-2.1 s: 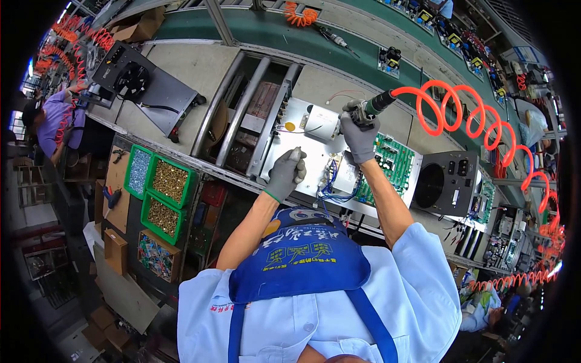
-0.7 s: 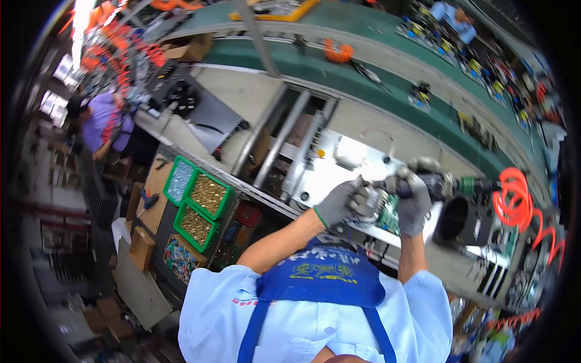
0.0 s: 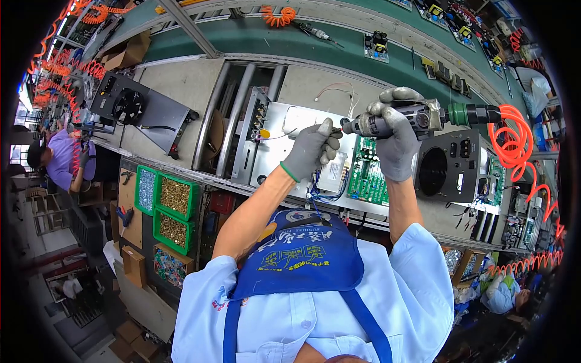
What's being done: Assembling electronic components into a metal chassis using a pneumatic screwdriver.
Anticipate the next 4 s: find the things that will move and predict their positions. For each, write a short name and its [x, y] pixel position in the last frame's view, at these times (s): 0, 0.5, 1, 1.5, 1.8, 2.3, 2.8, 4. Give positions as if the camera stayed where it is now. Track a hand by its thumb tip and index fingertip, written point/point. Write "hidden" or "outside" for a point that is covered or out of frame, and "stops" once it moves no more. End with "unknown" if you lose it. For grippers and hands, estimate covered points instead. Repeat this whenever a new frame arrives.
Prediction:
pneumatic screwdriver with orange coiled hose: [413, 119] [393, 102] [380, 91] [389, 124] [312, 167] [193, 130] [192, 144] [214, 163]
left hand: [326, 120]/[338, 135] [303, 143]/[316, 144] [279, 178]/[291, 181] [276, 185]/[288, 182] [259, 185]/[271, 182] [216, 172]/[229, 172] [243, 176]/[255, 174] [296, 179]/[302, 193]
right hand: [389, 112]/[399, 94] [369, 101]/[376, 92] [359, 97]/[363, 88] [360, 119]/[368, 102] [289, 168]/[293, 142] [182, 144]/[181, 126] [192, 155]/[197, 153] [222, 175]/[225, 171]

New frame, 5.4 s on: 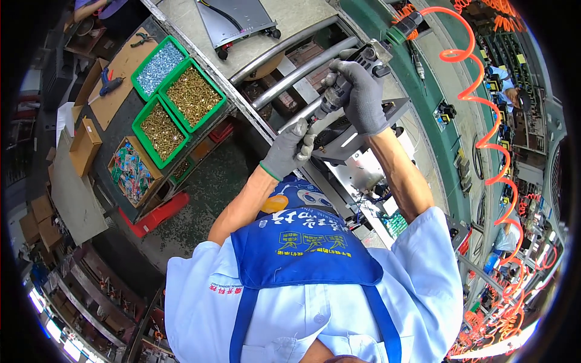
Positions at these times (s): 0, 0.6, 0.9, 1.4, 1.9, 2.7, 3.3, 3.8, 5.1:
pneumatic screwdriver with orange coiled hose: [360, 69] [350, 43] [344, 49] [339, 56] [343, 48] [424, 156] [409, 192] [416, 251] [403, 187]
handful of brass screws: hidden hidden hidden hidden hidden hidden [163, 139] [250, 165] hidden
left hand: [300, 122]/[309, 132] [309, 148]/[317, 160] [318, 154]/[326, 160] [320, 156]/[326, 158] [315, 155]/[322, 161] [176, 143]/[175, 138] [162, 136]/[161, 132] [243, 154]/[251, 160] [299, 186]/[311, 180]
right hand: [341, 64]/[341, 57] [340, 53]/[346, 55] [340, 63]/[346, 66] [338, 68]/[345, 70] [339, 61]/[340, 62] [427, 146]/[431, 127] [408, 183]/[414, 165] [411, 243]/[420, 229] [381, 174]/[394, 169]

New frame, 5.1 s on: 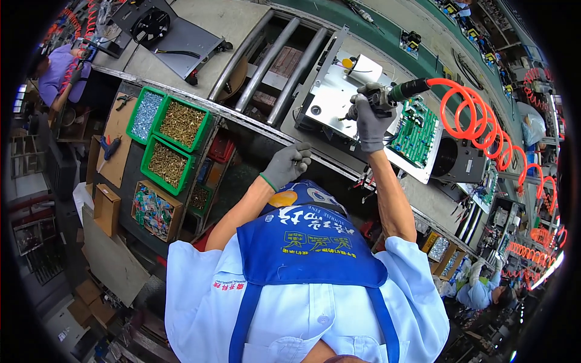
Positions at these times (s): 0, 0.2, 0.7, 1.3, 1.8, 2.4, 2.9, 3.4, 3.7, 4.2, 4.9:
pneumatic screwdriver with orange coiled hose: [385, 98] [377, 98] [375, 104] [398, 108] [404, 118] [394, 106] [378, 90] [375, 100] [370, 110] [368, 102] [430, 155]
left hand: [300, 155]/[309, 146] [292, 158]/[301, 149] [255, 154]/[261, 145] [154, 135]/[153, 136] [157, 127]/[154, 129] [197, 119]/[204, 119] [326, 131]/[330, 129] [335, 127]/[339, 126] [337, 124]/[340, 125] [332, 128]/[336, 126] [338, 154]/[350, 147]
right hand: [358, 96]/[366, 86] [351, 97]/[358, 87] [358, 98]/[361, 92] [380, 98]/[386, 93] [389, 107]/[395, 103] [374, 99]/[381, 95] [354, 93]/[361, 84] [354, 98]/[357, 92] [350, 104]/[356, 94] [348, 101]/[353, 91] [412, 143]/[421, 132]

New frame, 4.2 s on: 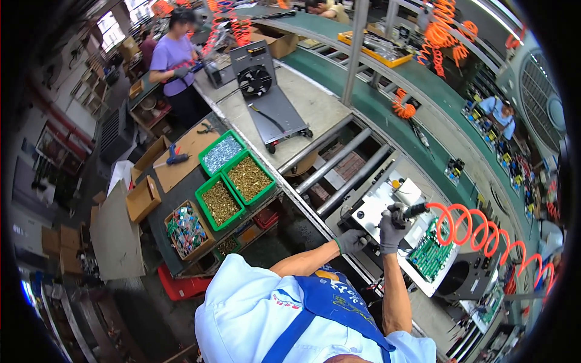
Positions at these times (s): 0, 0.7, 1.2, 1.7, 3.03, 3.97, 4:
pneumatic screwdriver with orange coiled hose: [401, 215] [435, 261] [441, 284] [441, 286] [439, 271] [424, 260] [423, 259]
handful of brass screws: hidden [370, 250] [380, 259] [389, 269] hidden hidden hidden
left hand: [367, 232]/[370, 231] [366, 251]/[377, 249] [382, 261]/[387, 263] [387, 265]/[388, 269] [372, 259]/[372, 266] [387, 260]/[388, 255] [388, 259]/[389, 255]
right hand: [387, 211]/[393, 204] [423, 250]/[433, 243] [429, 272]/[441, 267] [433, 275]/[443, 269] [427, 252]/[438, 250] [411, 244]/[420, 241] [411, 243]/[420, 240]

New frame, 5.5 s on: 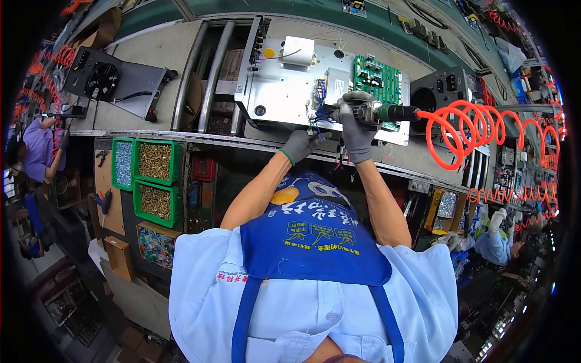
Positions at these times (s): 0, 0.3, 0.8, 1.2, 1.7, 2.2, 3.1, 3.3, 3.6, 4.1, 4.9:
pneumatic screwdriver with orange coiled hose: [370, 113] [365, 110] [366, 111] [367, 112] [362, 117] [399, 165] [419, 187] [416, 187] [414, 196] [415, 193] hidden
left hand: [316, 128]/[321, 128] [320, 125]/[324, 122] [320, 125]/[325, 121] [320, 120]/[327, 118] [310, 113]/[323, 113] [256, 129]/[265, 129] [179, 126]/[193, 134] [212, 131]/[225, 139] [242, 126]/[248, 127] [252, 114]/[257, 108] [244, 129]/[250, 117]
right hand: [341, 106]/[350, 96] [338, 105]/[347, 94] [340, 102]/[347, 94] [341, 104]/[348, 96] [336, 108]/[345, 98] [374, 152]/[383, 144] [407, 182]/[409, 184] [404, 185]/[407, 186] [404, 187]/[404, 188] [410, 186]/[407, 186] [354, 161]/[361, 159]

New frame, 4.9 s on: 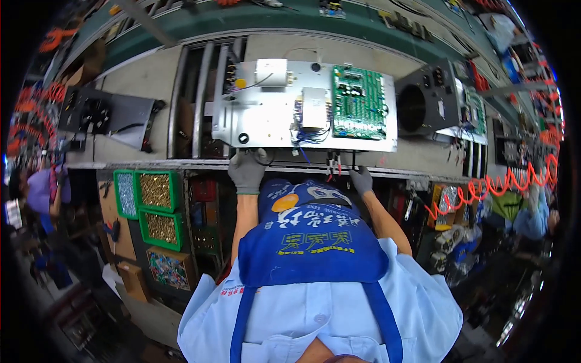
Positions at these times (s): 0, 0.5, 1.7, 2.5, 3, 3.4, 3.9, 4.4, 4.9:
metal chassis with green circuit board: [309, 106] [309, 106] [309, 106] [309, 106] [309, 106] [309, 106] [306, 104] [307, 109] [337, 92]
black cable: [353, 161] [375, 166] [413, 114] hidden hidden hidden hidden hidden hidden
left hand: [237, 154]/[242, 141] [256, 156]/[257, 154] [410, 110]/[404, 104] [385, 110]/[385, 101] [380, 116]/[379, 110] [381, 118]/[378, 110] [387, 114]/[385, 106] [386, 106]/[381, 99] [404, 129]/[408, 119]
right hand: [351, 170]/[359, 166] [376, 180]/[376, 184] [403, 108]/[395, 108] [370, 109]/[366, 111] [366, 109]/[356, 107] [377, 106]/[361, 104] [355, 124]/[349, 125] [367, 111]/[360, 113] [395, 75]/[388, 75]

